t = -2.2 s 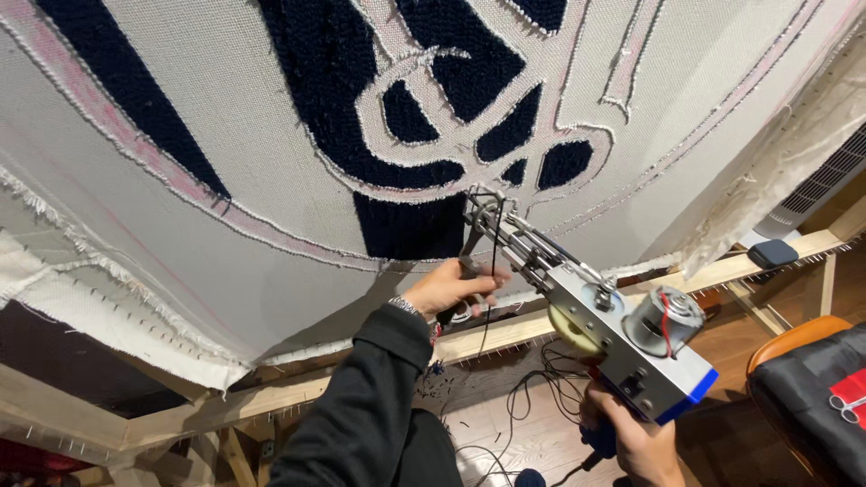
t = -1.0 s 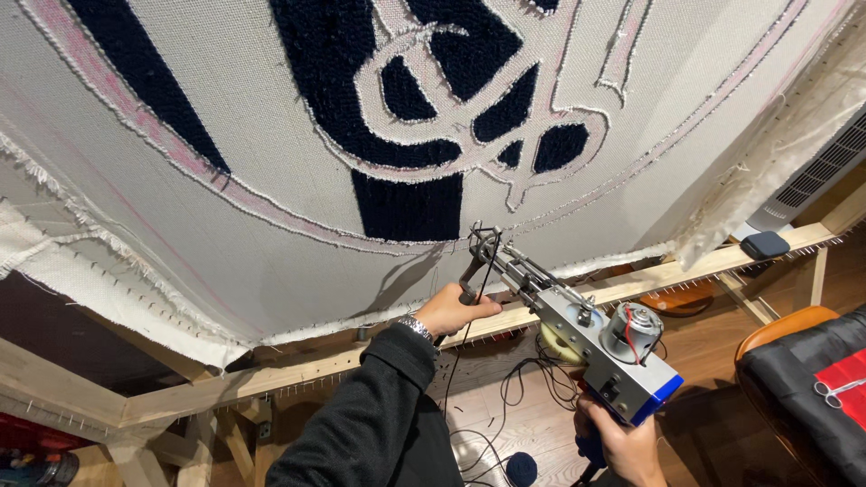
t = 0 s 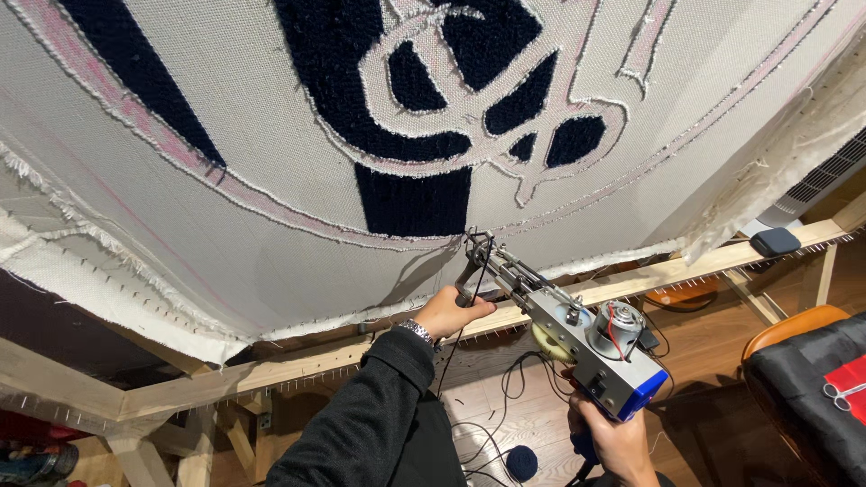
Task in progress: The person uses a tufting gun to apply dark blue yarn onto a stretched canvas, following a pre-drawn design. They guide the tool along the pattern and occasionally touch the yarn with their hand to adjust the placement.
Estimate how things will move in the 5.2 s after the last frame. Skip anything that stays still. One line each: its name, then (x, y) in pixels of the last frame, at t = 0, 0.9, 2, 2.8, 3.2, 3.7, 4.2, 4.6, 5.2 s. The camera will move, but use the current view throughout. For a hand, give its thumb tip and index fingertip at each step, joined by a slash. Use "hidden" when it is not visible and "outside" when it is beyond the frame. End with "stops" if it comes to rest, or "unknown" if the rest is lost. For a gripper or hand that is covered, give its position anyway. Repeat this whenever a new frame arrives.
silver and blue tufting gun: (571, 331) (549, 305) (551, 297) (556, 291) (557, 281) (564, 274) (569, 264) (574, 257) (626, 310)
left hand: (496, 311)/(478, 320) (484, 286)/(467, 296) (488, 282)/(457, 282) (488, 271)/(457, 270) (489, 262)/(457, 263) (494, 254)/(458, 251) (491, 241)/(458, 242) (491, 231)/(460, 231) (523, 280)/(522, 286)
right hand: (575, 403)/(569, 383) (553, 373)/(562, 368) (553, 363)/(555, 355) (555, 357)/(563, 339) (557, 351)/(564, 328) (562, 345)/(569, 321) (567, 333)/(577, 302) (572, 330)/(579, 301) (616, 377)/(617, 363)

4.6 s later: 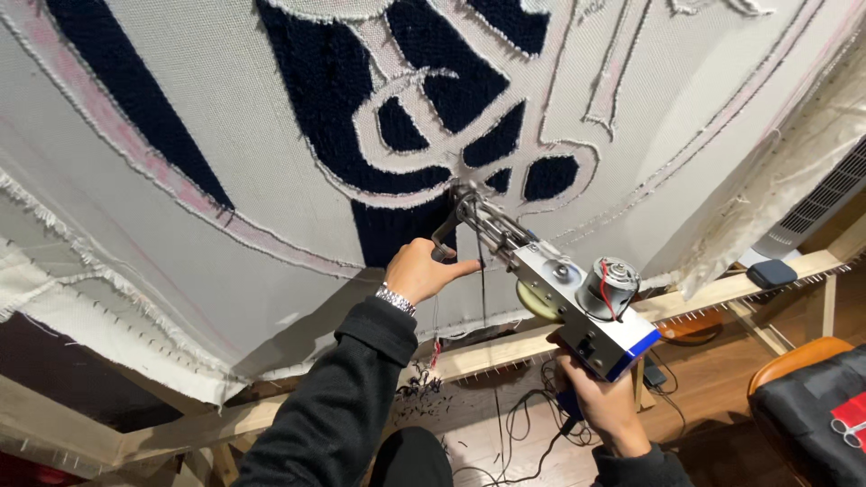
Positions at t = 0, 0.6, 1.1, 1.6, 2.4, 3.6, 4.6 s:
silver and blue tufting gun: (562, 292) (613, 343) (639, 365) (604, 363) (575, 370) (548, 336) (570, 369)
left hand: (481, 268)/(452, 269) (512, 315)/(511, 321) (533, 336)/(522, 340) (513, 353)/(502, 355) (502, 358)/(486, 363) (481, 324)/(465, 331) (495, 348)/(475, 350)
right hand: (564, 365)/(571, 335) (609, 411)/(609, 397) (638, 439)/(631, 434) (603, 443)/(603, 432) (581, 438)/(575, 420) (555, 400)/(561, 403) (584, 440)/(587, 432)

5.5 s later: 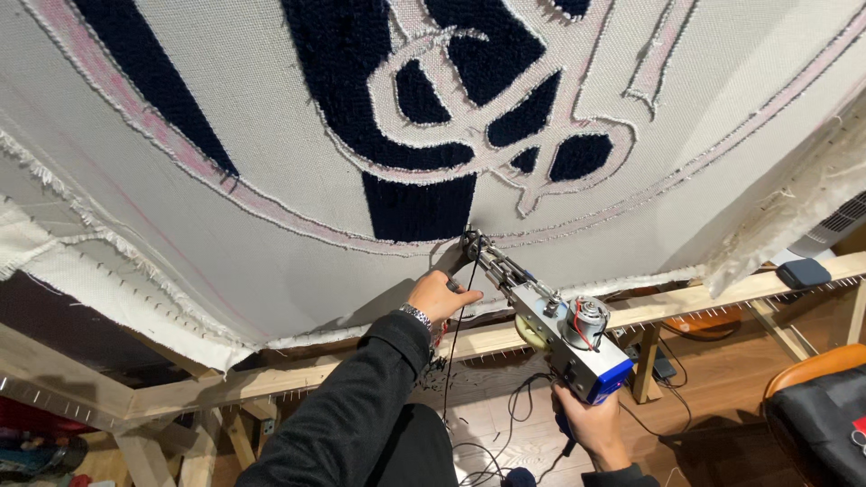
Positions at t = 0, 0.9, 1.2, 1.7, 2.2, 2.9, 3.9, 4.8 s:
silver and blue tufting gun: (551, 325) (536, 323) (547, 320) (552, 322) (548, 321) (540, 330) (548, 318) (565, 307)
left hand: (483, 301)/(460, 310) (477, 294)/(445, 307) (483, 295)/(439, 292) (482, 294)/(437, 289) (483, 292)/(435, 286) (441, 292)/(428, 306) (438, 287)/(429, 295) (440, 286)/(434, 293)
right hand: (559, 395)/(576, 381) (545, 398)/(562, 367) (551, 392)/(556, 383) (555, 397)/(574, 386) (551, 397)/(561, 387) (534, 400)/(538, 409) (550, 397)/(558, 389) (578, 385)/(585, 381)

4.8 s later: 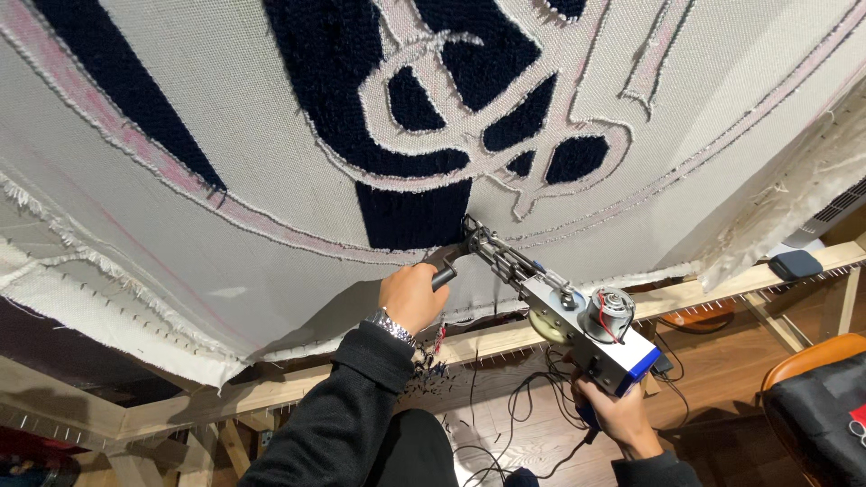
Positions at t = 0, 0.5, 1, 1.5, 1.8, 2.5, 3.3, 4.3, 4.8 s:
silver and blue tufting gun: (567, 311) (570, 303) (578, 296) (584, 293) (588, 285) (605, 297) (678, 365) (607, 359) (628, 387)
left hand: (440, 294)/(434, 301) (444, 285)/(436, 293) (445, 280)/(435, 288) (447, 269)/(435, 281) (445, 263)/(435, 274) (481, 268)/(455, 288) (550, 331)/(520, 344) (483, 348)/(453, 333) (507, 370)/(492, 370)
right hand: (582, 389)/(589, 384) (584, 383)/(596, 364) (587, 382)/(593, 382) (591, 373)/(590, 364) (591, 369)/(594, 371) (609, 386)/(617, 376) (677, 465)/(669, 448) (615, 459)/(626, 448) (642, 486)/(627, 445)

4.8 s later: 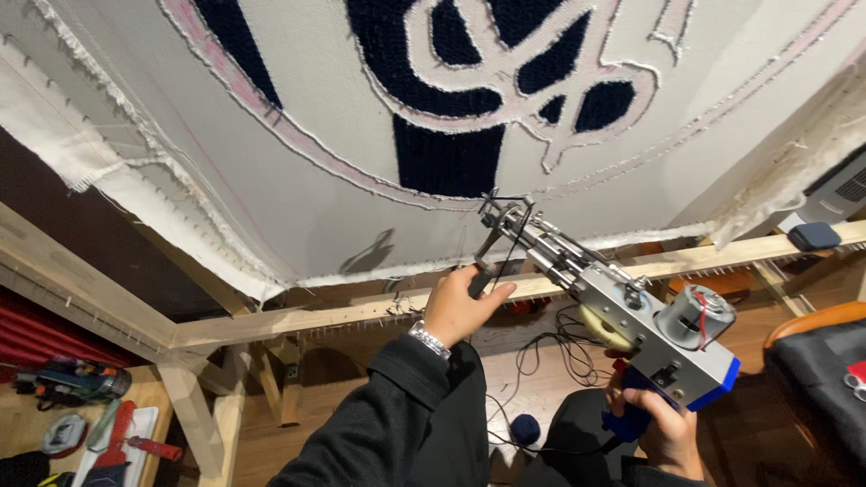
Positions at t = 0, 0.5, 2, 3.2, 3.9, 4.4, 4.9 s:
silver and blue tufting gun: (624, 311) (682, 353) (684, 335) (612, 301) (599, 299) (594, 291) (567, 270)
left hand: (512, 292)/(499, 295) (546, 309)/(525, 284) (560, 324)/(556, 306) (512, 294)/(503, 299) (509, 295)/(500, 291) (507, 290)/(498, 287) (492, 257)/(479, 262)
right hand: (629, 398)/(619, 365) (703, 454)/(675, 417) (709, 438)/(680, 411) (614, 387)/(610, 370) (605, 381)/(599, 360) (602, 371)/(590, 351) (575, 343)/(580, 335)

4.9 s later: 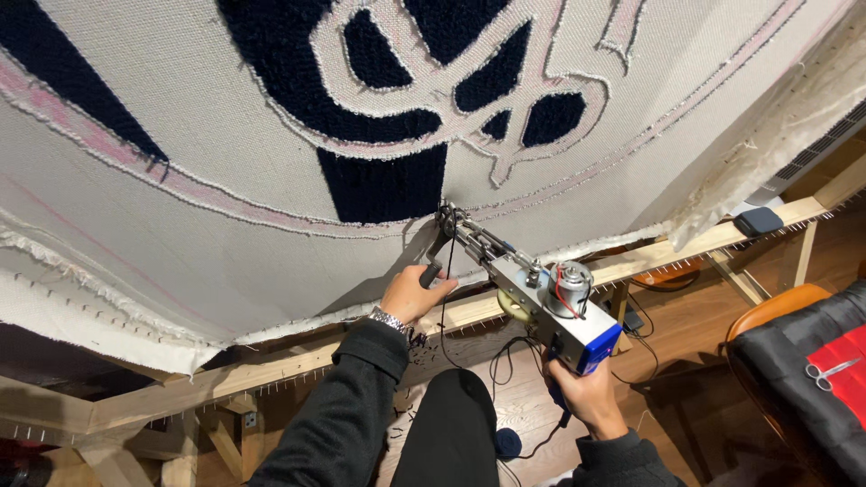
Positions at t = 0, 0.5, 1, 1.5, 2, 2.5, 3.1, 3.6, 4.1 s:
silver and blue tufting gun: (536, 292) (534, 297) (536, 294) (545, 290) (546, 282) (554, 274) (561, 257) (564, 241) (574, 245)
left hand: (457, 286)/(443, 291) (460, 275)/(429, 290) (460, 273)/(420, 288) (463, 272)/(425, 264) (461, 265)/(425, 260) (463, 252)/(414, 268) (462, 236)/(421, 256) (465, 223)/(419, 207) (465, 214)/(432, 239)
right hand: (551, 369)/(556, 359) (544, 367)/(550, 354) (534, 362)/(533, 372) (552, 363)/(561, 352) (557, 356)/(561, 346) (558, 349)/(568, 330) (563, 338)/(569, 332) (570, 329)/(573, 313) (578, 331)/(583, 307)

